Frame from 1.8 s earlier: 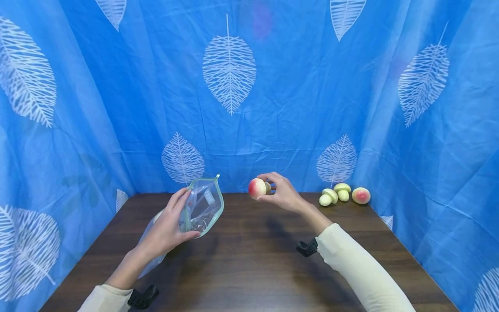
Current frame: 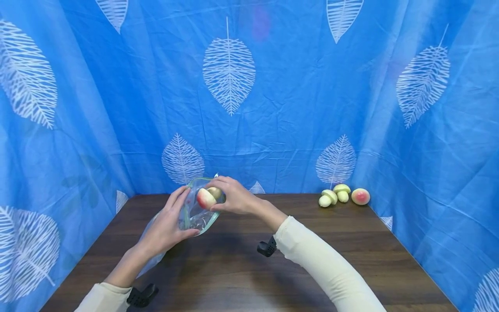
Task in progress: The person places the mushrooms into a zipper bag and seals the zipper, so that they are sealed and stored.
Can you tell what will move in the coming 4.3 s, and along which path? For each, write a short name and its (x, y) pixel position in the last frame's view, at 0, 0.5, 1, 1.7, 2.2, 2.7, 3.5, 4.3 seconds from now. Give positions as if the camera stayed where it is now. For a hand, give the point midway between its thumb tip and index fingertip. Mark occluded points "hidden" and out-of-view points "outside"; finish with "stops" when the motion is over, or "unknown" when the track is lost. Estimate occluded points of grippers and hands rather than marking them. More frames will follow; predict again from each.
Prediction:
clear zipper bag with green seal: (187, 218) (187, 216) (186, 213) (179, 212) (177, 212) (178, 213) (181, 215) (181, 216)
left hand: (196, 211) (195, 210) (192, 208) (187, 205) (184, 206) (186, 206) stops
right hand: (208, 200) (212, 199) (223, 195) (249, 190) (276, 185) (300, 183) (331, 190) (331, 195)

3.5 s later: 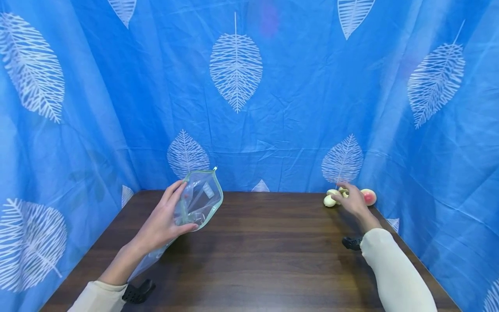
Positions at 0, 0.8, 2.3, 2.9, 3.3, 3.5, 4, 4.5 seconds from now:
pale yellow mushroom with red-tipped cap: (331, 198) (330, 198) (317, 192) (306, 193) (296, 195) (290, 195) (275, 190) (259, 186)
right hand: (338, 190) (337, 195) (325, 191) (312, 191) (302, 192) (296, 192) (280, 187) (264, 181)

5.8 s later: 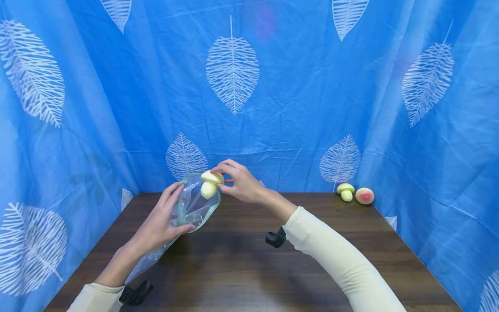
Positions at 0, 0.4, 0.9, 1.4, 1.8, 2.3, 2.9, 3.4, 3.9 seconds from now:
pale yellow mushroom with red-tipped cap: (211, 184) (198, 198) hidden hidden hidden hidden hidden hidden hidden
right hand: (214, 180) (208, 188) (220, 187) (238, 185) (252, 183) (275, 179) (309, 175) (333, 175) (360, 185)

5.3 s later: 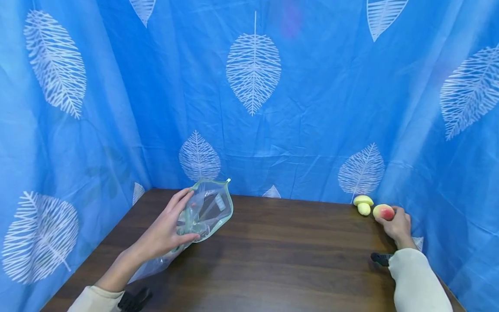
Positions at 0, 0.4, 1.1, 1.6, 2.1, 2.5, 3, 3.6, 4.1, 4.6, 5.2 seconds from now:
pale yellow mushroom with red-tipped cap: (383, 213) (387, 215) (390, 211) (384, 213) (366, 210) (347, 208) (328, 208) (309, 207) (293, 205) (281, 206) (262, 201)
right hand: (391, 215) (396, 216) (396, 210) (386, 212) (367, 209) (348, 208) (329, 208) (310, 206) (294, 204) (282, 204) (264, 199)

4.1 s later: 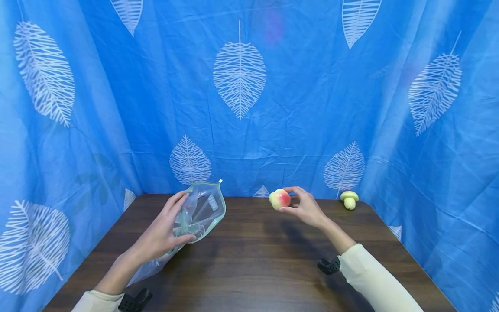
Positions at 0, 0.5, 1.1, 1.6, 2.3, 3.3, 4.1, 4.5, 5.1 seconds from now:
clear zipper bag with green seal: (186, 224) (185, 224) (186, 224) (187, 223) (186, 223) (178, 218) stops
pale yellow mushroom with red-tipped cap: (280, 199) (268, 200) (251, 196) (227, 194) (194, 220) (186, 215) stops
left hand: (193, 216) (193, 215) (195, 216) (196, 216) (194, 213) (184, 208) (176, 207) stops
right hand: (282, 201) (271, 201) (254, 197) (229, 196) (218, 198) (260, 193) (306, 190) (325, 192) (352, 200)

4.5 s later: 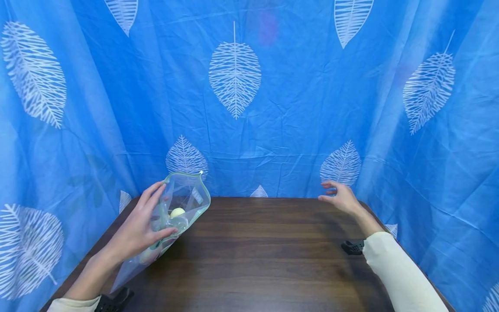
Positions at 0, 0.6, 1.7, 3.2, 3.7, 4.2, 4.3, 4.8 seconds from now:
pale yellow mushroom with red-tipped cap: (346, 198) (346, 198) (344, 197) (321, 199) (304, 197) (290, 194) (288, 194) (276, 193)
left hand: (173, 208) (174, 211) (174, 211) (177, 213) (177, 213) (179, 214) stops
right hand: (322, 191) (349, 199) (353, 205) (330, 204) (314, 202) (300, 200) (298, 200) (285, 199)

